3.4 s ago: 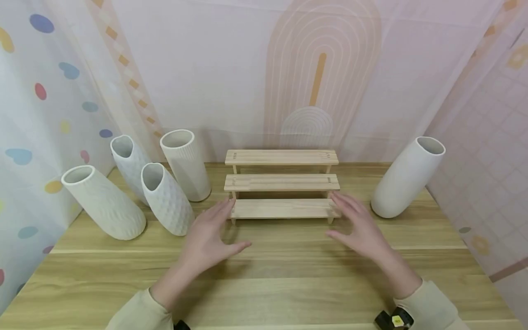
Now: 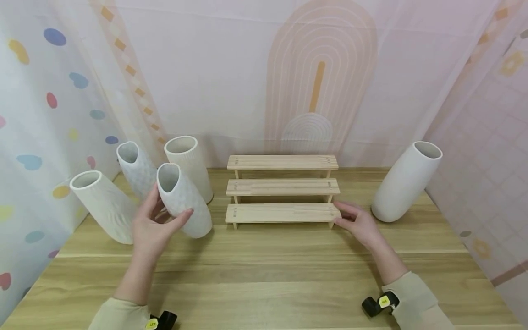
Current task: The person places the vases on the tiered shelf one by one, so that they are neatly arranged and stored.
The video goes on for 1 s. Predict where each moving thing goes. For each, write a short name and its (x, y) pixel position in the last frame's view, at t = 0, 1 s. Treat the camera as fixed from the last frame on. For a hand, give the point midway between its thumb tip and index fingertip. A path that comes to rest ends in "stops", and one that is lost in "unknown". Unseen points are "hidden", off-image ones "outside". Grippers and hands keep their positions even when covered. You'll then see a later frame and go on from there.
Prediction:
white diamond-textured vase with heart-shaped mouth: (185, 202) (272, 193)
left hand: (167, 194) (257, 184)

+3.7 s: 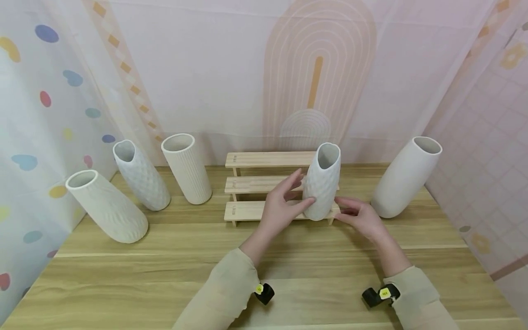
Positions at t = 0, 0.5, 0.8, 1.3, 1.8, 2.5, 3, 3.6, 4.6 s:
white wavy-textured tapered vase: (111, 208) (111, 208) (111, 208) (111, 208) (111, 208) (111, 208) (111, 208) (111, 207) (135, 206)
left hand: (296, 184) (273, 196) (251, 203) (192, 200) (145, 210) (65, 220) (75, 202) (91, 192) (115, 189)

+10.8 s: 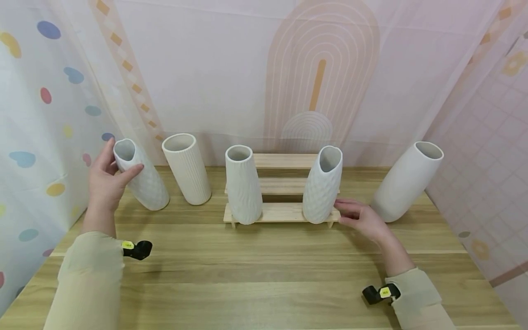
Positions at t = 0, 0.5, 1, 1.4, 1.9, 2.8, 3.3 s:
white diamond-textured vase with heart-shaped mouth: (143, 176) (140, 178) (143, 186) (156, 189) (183, 199) (260, 208) (284, 190)
left hand: (118, 152) (120, 157) (121, 164) (130, 167) (155, 173) (243, 180) (272, 163)

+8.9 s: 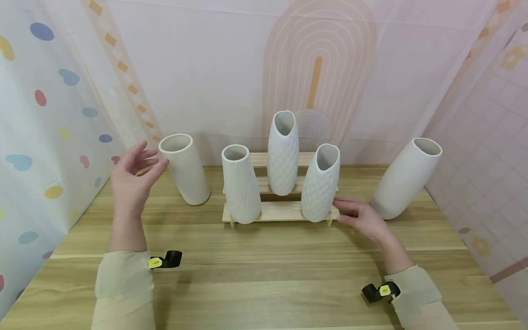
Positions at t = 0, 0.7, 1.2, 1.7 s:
left hand: (147, 152) (170, 157) (176, 160) (175, 161)

